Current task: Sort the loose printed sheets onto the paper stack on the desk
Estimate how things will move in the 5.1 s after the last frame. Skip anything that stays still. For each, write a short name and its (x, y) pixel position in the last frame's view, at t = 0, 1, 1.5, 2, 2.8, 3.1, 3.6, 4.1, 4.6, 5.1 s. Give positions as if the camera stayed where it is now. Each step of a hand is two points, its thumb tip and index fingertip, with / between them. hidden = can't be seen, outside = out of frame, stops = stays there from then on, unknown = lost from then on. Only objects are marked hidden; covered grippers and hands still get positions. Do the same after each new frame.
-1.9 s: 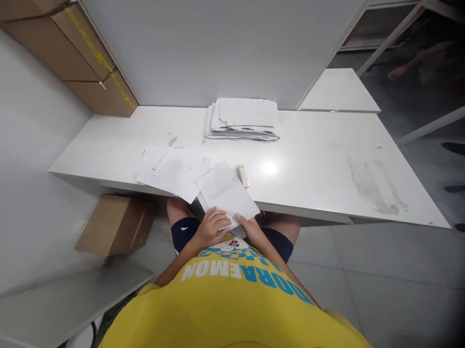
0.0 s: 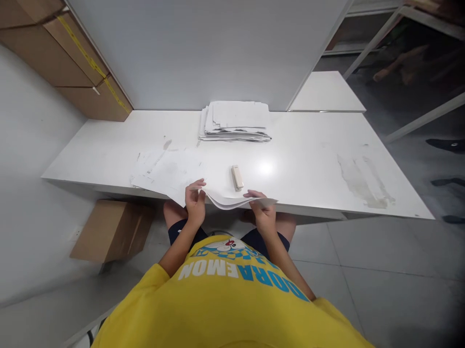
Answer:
white sheets with faint print: (231, 201) (254, 183) (251, 205) (260, 208) (258, 205) (259, 199) (258, 192) (258, 193) (289, 121) (263, 118)
left hand: (202, 189)/(200, 189) (226, 187)/(226, 183) (221, 203)/(215, 210) (233, 205)/(224, 213) (224, 190)/(224, 199) (222, 190)/(226, 198) (250, 193)/(250, 176) (247, 191)/(250, 179) (245, 186)/(247, 168) (243, 184)/(244, 168)
right hand: (250, 199)/(247, 195) (274, 191)/(274, 188) (278, 208)/(277, 205) (289, 216)/(286, 211) (287, 211)/(284, 206) (287, 207)/(284, 202) (282, 202)/(280, 197) (285, 201)/(283, 195) (307, 140)/(311, 137) unknown

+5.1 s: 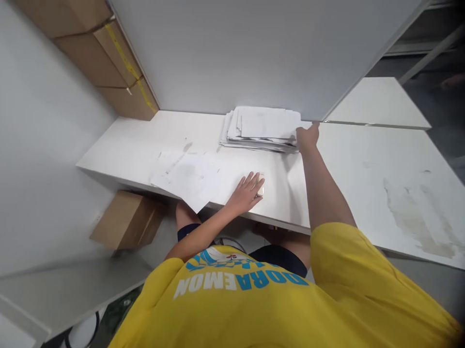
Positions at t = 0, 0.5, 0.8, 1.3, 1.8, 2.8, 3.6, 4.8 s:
white sheets with faint print: (295, 127) (268, 121) stops
white sheets with light text: hidden (192, 179) (190, 178) (210, 199) (217, 204) (229, 207) (219, 199) hidden
left hand: (262, 196)/(265, 180) (231, 200)/(227, 182) (201, 207)/(205, 196) (217, 223)/(222, 216) (230, 231)/(230, 231) (203, 205)/(203, 203) (183, 197)/(183, 194) unknown

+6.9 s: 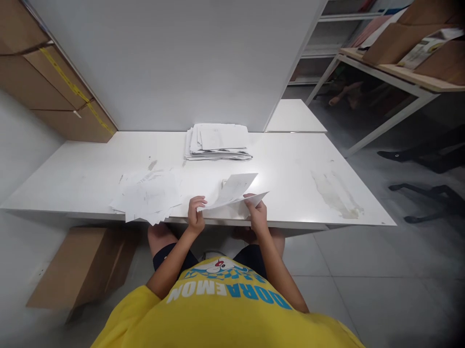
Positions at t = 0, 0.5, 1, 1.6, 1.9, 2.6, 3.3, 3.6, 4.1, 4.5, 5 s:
white sheets with light text: (232, 195) (230, 217) (231, 202) (238, 197) (237, 211) (235, 201) (237, 204) (232, 222) (244, 219) (260, 213) (252, 213)
left hand: (199, 210)/(204, 208) (197, 211)/(199, 210) (200, 203)/(199, 199) (203, 199)/(204, 194) (208, 202)/(206, 197) (205, 206)/(206, 205) (202, 208)/(201, 207) (201, 220)/(198, 209) (213, 217)/(216, 209) (233, 200)/(237, 195) (239, 199)/(246, 191)
right hand: (245, 199)/(245, 197) (247, 204)/(247, 195) (251, 209)/(251, 209) (257, 202)/(256, 200) (255, 206)/(255, 204) (256, 209)/(255, 207) (261, 220)/(258, 219) (257, 236)/(254, 232) (270, 233)/(270, 219) (280, 229)/(289, 210) (274, 226)/(279, 207)

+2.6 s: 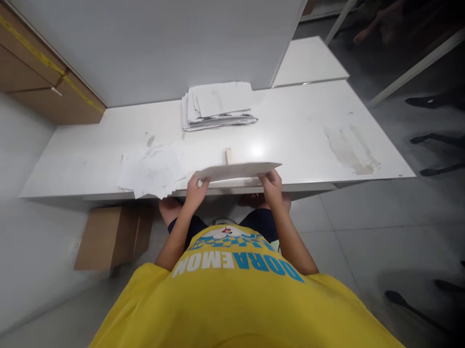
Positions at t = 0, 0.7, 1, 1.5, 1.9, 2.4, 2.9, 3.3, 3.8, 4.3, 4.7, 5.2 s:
white sheets with light text: (237, 171) (238, 175) (234, 193) (246, 189) (262, 181) (254, 183) (278, 167) (240, 85) (219, 104) stops
sheets with dense printed tables: hidden hidden hidden hidden hidden hidden hidden hidden hidden hidden (157, 180) (169, 175)
left hand: (208, 180)/(208, 178) (204, 182)/(203, 182) (205, 194)/(201, 184) (217, 190)/(219, 182) (236, 171)/(239, 165) (242, 169)/(248, 161) (238, 161)/(242, 148) (242, 163)/(239, 155) (243, 163)/(239, 160) (247, 164)/(242, 161) (238, 174)/(238, 162) (198, 215)/(199, 214)
right hand: (260, 177)/(258, 175) (265, 187)/(262, 187) (261, 203)/(258, 200) (274, 199)/(274, 186) (284, 194)/(294, 175) (278, 192)/(283, 173) (308, 177)/(316, 158) (257, 102)/(261, 83) (227, 112)/(231, 101) (212, 125)/(211, 115) (152, 202)/(149, 188) (174, 196)/(176, 182)

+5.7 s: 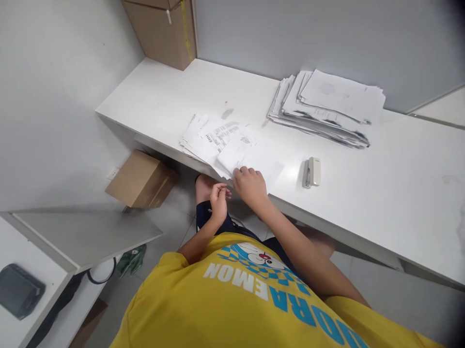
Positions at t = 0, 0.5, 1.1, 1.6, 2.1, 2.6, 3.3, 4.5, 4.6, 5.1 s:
sheets with dense printed tables: (236, 150) (239, 153) (235, 161) (264, 166) (265, 177) (272, 192) (313, 170) (327, 202) (326, 206) (345, 197)
left hand: (224, 186)/(225, 187) (221, 176)/(227, 170) (212, 181)/(213, 180) (269, 195)/(268, 195) (230, 181)/(221, 175) (240, 186)/(235, 185) (274, 161)/(262, 153) (286, 171)/(291, 157) (288, 175)/(294, 162) (311, 183)/(323, 169)
right hand: (235, 179)/(236, 176) (261, 183)/(258, 185) (254, 195)/(257, 179) (285, 210)/(275, 206) (280, 199)/(275, 194) (293, 207)/(291, 198) (333, 184)/(330, 176) (365, 210)/(368, 200) (362, 215)/(365, 205) (383, 211)/(390, 201)

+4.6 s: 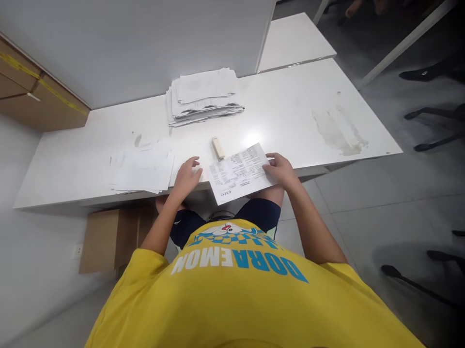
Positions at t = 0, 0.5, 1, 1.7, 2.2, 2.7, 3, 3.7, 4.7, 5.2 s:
sheets with dense printed tables: (239, 174) (249, 159) (258, 136) (204, 94) stops
mostly blank white sheets: hidden hidden hidden (152, 172) (152, 172) (159, 170) (165, 168) (171, 171) (209, 193) (211, 175)
left hand: (201, 169)/(200, 158) (224, 164)/(225, 149) (220, 165)/(222, 150) (224, 169)/(220, 151) (200, 198)/(204, 194) (139, 214)/(139, 207) (171, 196)/(173, 189) (170, 195)/(170, 187) (190, 204)/(193, 207) (189, 182)/(194, 181)
right hand: (263, 165)/(263, 156) (273, 154)/(275, 144) (287, 130)/(286, 122) (225, 93)/(231, 89) (164, 191)/(160, 172) (172, 185)/(173, 180) (178, 177)/(179, 174) (191, 191)/(181, 189) (244, 199)/(224, 201) (239, 171)/(240, 156)

